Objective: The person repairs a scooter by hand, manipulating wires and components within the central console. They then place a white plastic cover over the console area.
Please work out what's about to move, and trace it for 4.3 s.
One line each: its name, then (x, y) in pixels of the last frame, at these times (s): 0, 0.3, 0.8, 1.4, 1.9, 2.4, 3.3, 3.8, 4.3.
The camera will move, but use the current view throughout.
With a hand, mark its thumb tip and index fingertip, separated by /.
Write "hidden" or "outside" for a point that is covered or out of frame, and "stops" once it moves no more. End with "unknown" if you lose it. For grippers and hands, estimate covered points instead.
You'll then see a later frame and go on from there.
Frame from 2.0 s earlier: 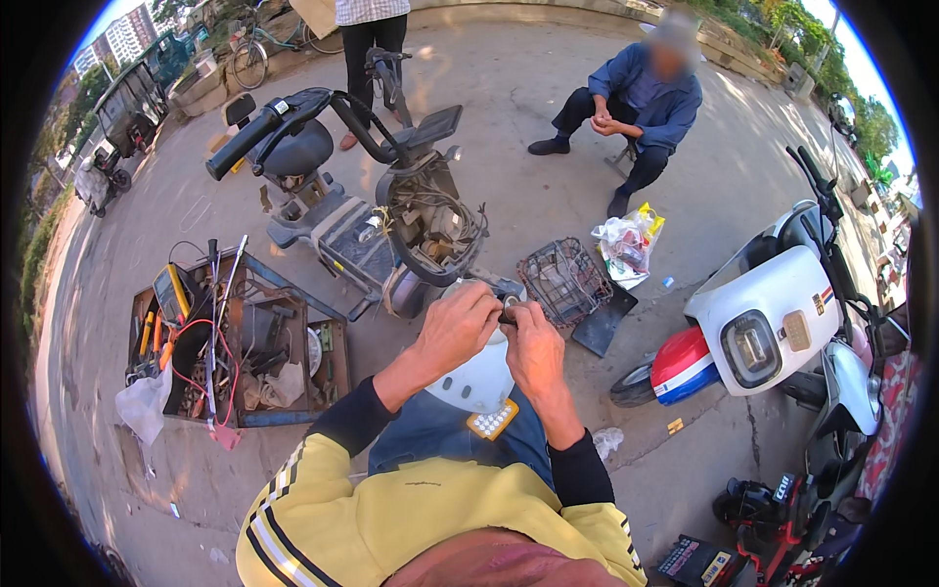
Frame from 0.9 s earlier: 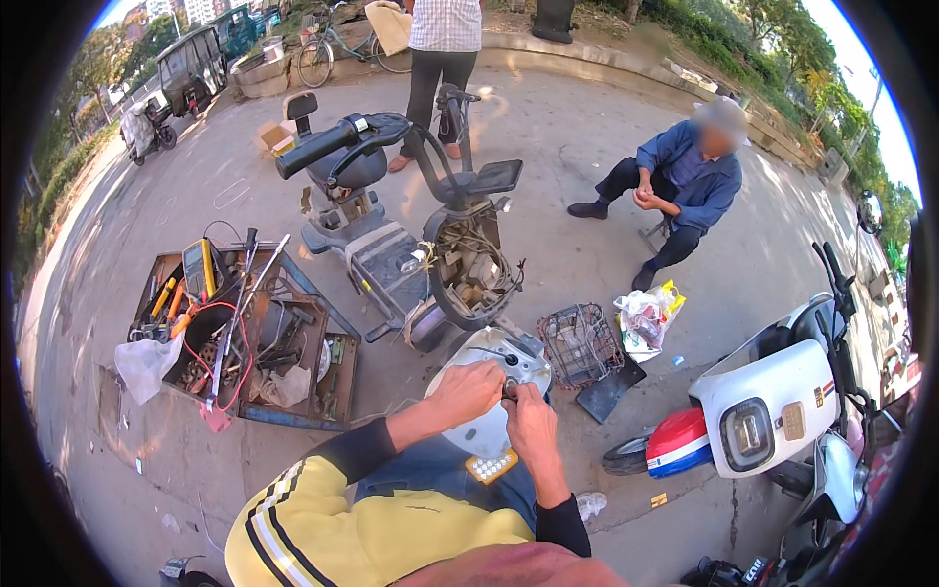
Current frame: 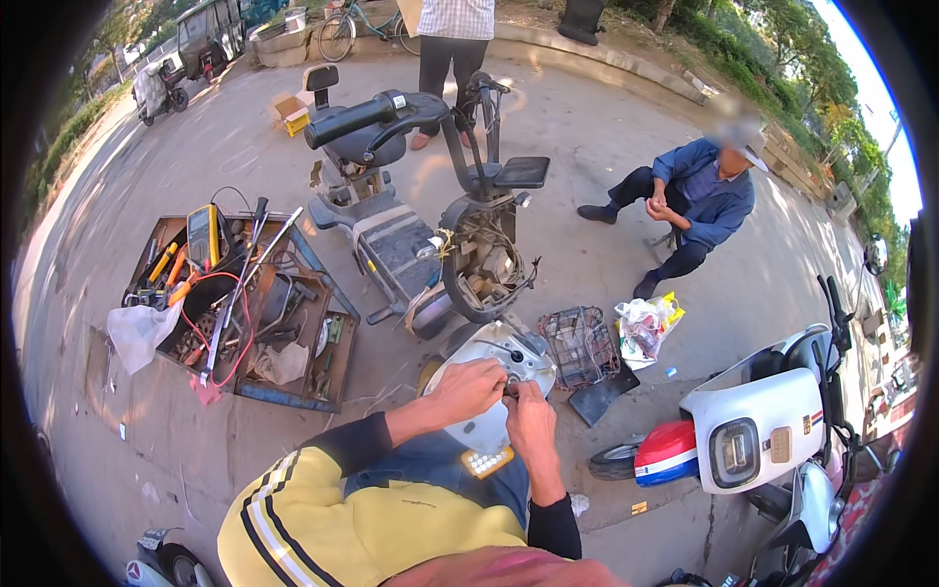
black electrical tape roll: (511, 389) (514, 389) (523, 380) (539, 365) (548, 345) (550, 341) (557, 341) (560, 358) (540, 359)
left hand: (498, 387)/(497, 382) (502, 386)/(500, 382) (512, 382)/(512, 371) (526, 376)/(528, 363) (543, 355)/(547, 332) (542, 351)/(547, 336) (547, 354)/(553, 341) (547, 359)/(547, 346) (535, 364)/(535, 355)
right hand: (506, 399)/(512, 393) (508, 400)/(514, 395) (519, 393)/(524, 386) (531, 379)/(536, 370) (541, 361)/(551, 352) (547, 358)/(556, 348) (552, 360)/(560, 350) (550, 363)/(556, 355) (539, 367)/(544, 358)

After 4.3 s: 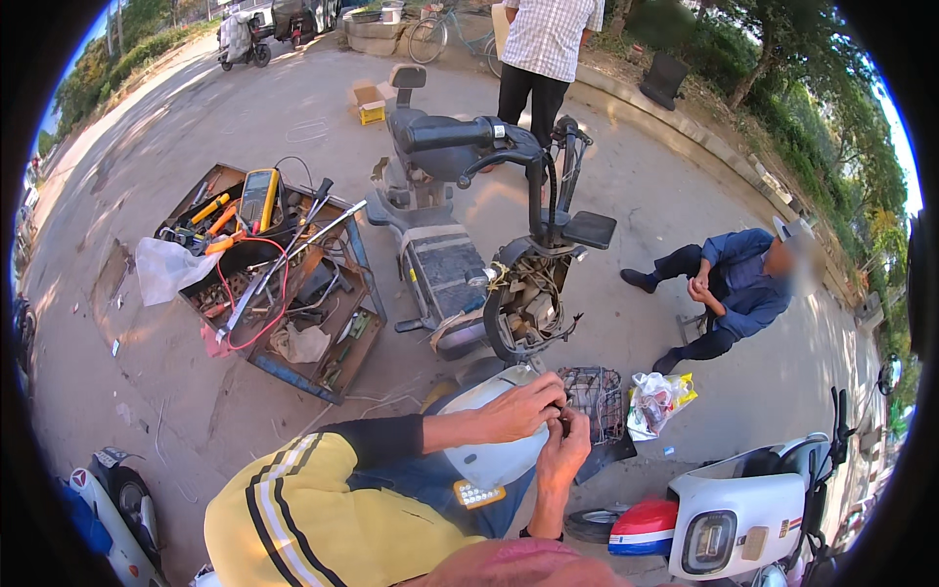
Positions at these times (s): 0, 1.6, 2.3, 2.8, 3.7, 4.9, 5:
black electrical tape roll: (563, 415) (542, 421) (537, 433) (538, 433) (570, 421) (585, 418) (582, 417)
left hand: (558, 419)/(561, 411) (530, 417)/(530, 406) (529, 433)/(530, 424) (531, 437)/(528, 428) (558, 433)/(559, 422) (566, 404)/(577, 397) (567, 403)/(577, 396)
right hand: (560, 422)/(567, 415) (858, 444)/(875, 434) (524, 446)/(532, 438) (531, 445)/(536, 441) (554, 437)/(565, 431) (574, 435)/(586, 426) (570, 434)/(582, 425)

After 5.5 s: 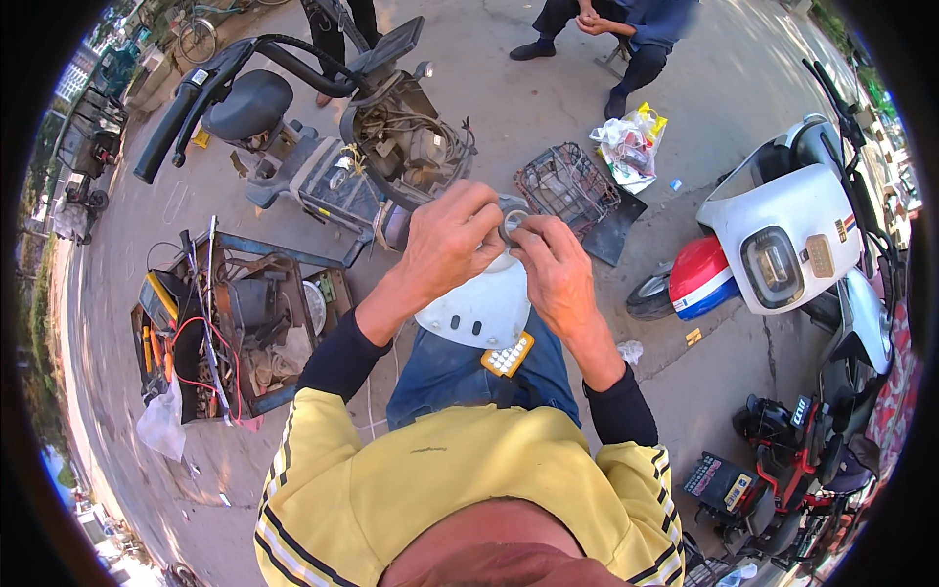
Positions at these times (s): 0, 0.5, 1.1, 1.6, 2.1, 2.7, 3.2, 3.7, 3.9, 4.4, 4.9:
black electrical tape roll: (515, 227) (521, 221) (519, 223) (525, 223) (524, 233) (504, 269) (449, 214) (446, 147) (450, 140) (446, 153) (445, 155)
left hand: (487, 229)/(489, 222) (498, 222)/(496, 206) (498, 223)/(496, 216) (506, 232)/(504, 217) (498, 243)/(495, 235) (489, 262)/(489, 254) (437, 200)/(429, 197) (444, 124)/(443, 122) (448, 125)/(447, 122) stops
right hand: (519, 253)/(518, 234) (526, 244)/(528, 227) (525, 245)/(527, 229) (530, 246)/(532, 232) (525, 254)/(533, 243) (501, 279)/(507, 273) (481, 148)/(493, 137) (462, 137)/(462, 136) stops

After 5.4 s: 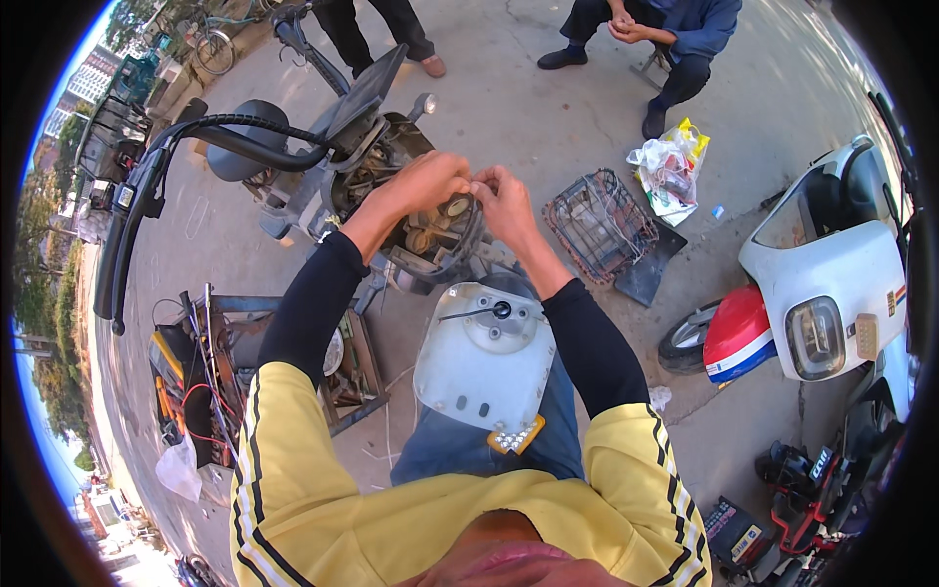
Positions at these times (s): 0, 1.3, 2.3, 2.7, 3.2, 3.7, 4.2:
black electrical tape roll: (456, 207) (466, 177) (475, 182) (470, 167) (481, 160) (476, 180) (475, 179)
left hand: (461, 185)/(458, 180) (454, 189)/(454, 169) (469, 197)/(456, 194) (454, 188)/(461, 173) (478, 182)/(478, 174) (475, 189)/(467, 194) (482, 189)/(474, 174)

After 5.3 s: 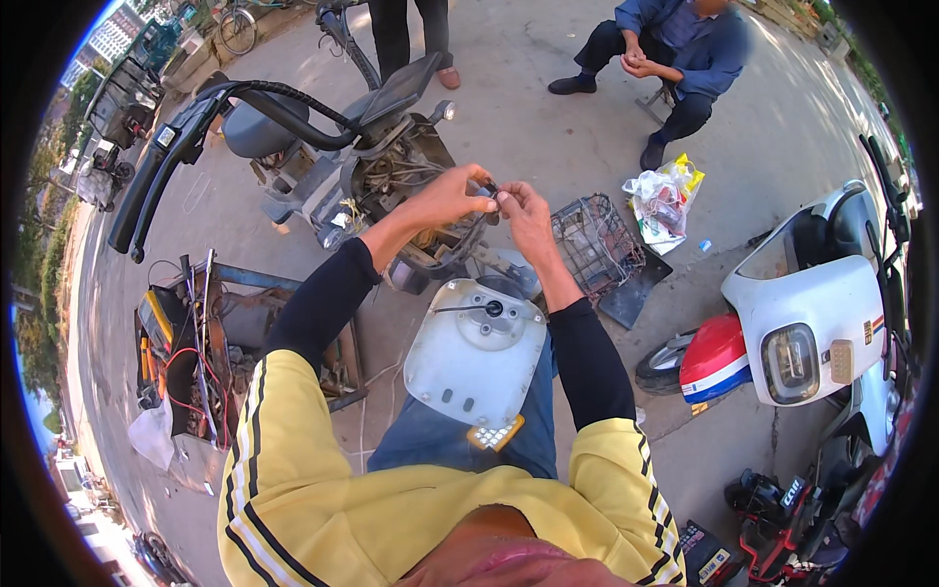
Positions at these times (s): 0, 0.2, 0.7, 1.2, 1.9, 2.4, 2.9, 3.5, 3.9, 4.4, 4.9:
left hand: (493, 207)/(488, 180) (492, 209)/(486, 183) (485, 191)/(481, 184) (487, 187)/(479, 183) (502, 174)/(500, 161) (405, 226)/(397, 184) (142, 342)/(127, 341) (153, 351)/(151, 353) (152, 350)/(152, 352) (154, 347)/(156, 349) (144, 354)/(143, 357)
right hand: (500, 193)/(496, 190) (498, 191)/(496, 188) (505, 185)/(498, 189) (493, 183)/(496, 191) (503, 183)/(500, 198) (517, 181)/(517, 174) (507, 177)/(510, 180) (506, 194)/(516, 193) (504, 200)/(512, 193) (638, 88)/(690, 63) unknown

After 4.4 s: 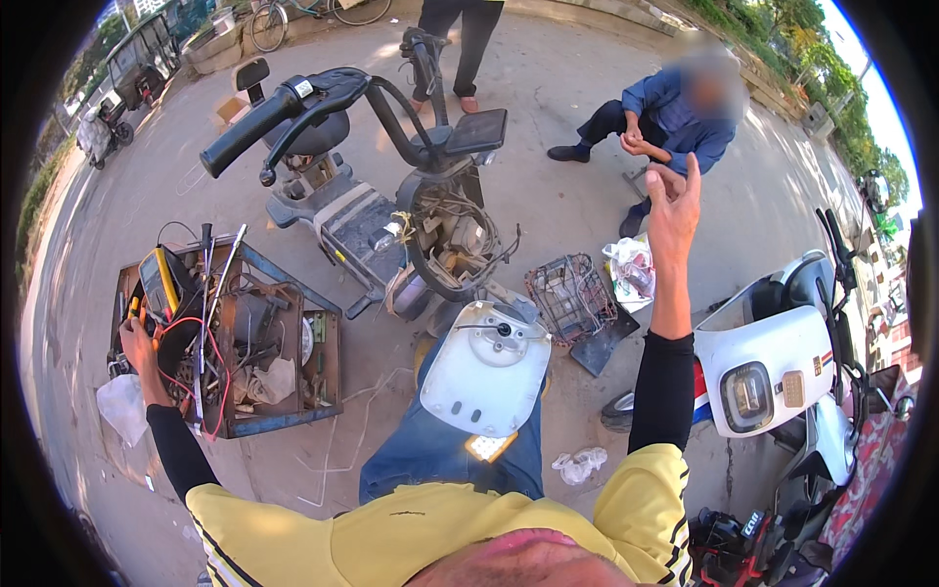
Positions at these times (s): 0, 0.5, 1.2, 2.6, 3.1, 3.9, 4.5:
left hand: (133, 315)/(133, 318) (122, 319)/(118, 322) (132, 316)/(130, 313) (130, 313)/(130, 313) (129, 314)/(129, 313) (117, 309)/(113, 303) (126, 305)/(109, 297)
right hand: (652, 172)/(689, 157) (808, 141)/(836, 150) (585, 307)/(614, 283) (650, 297)/(700, 249) (530, 391)/(557, 364) (504, 398)/(527, 376) (513, 398)/(528, 377)

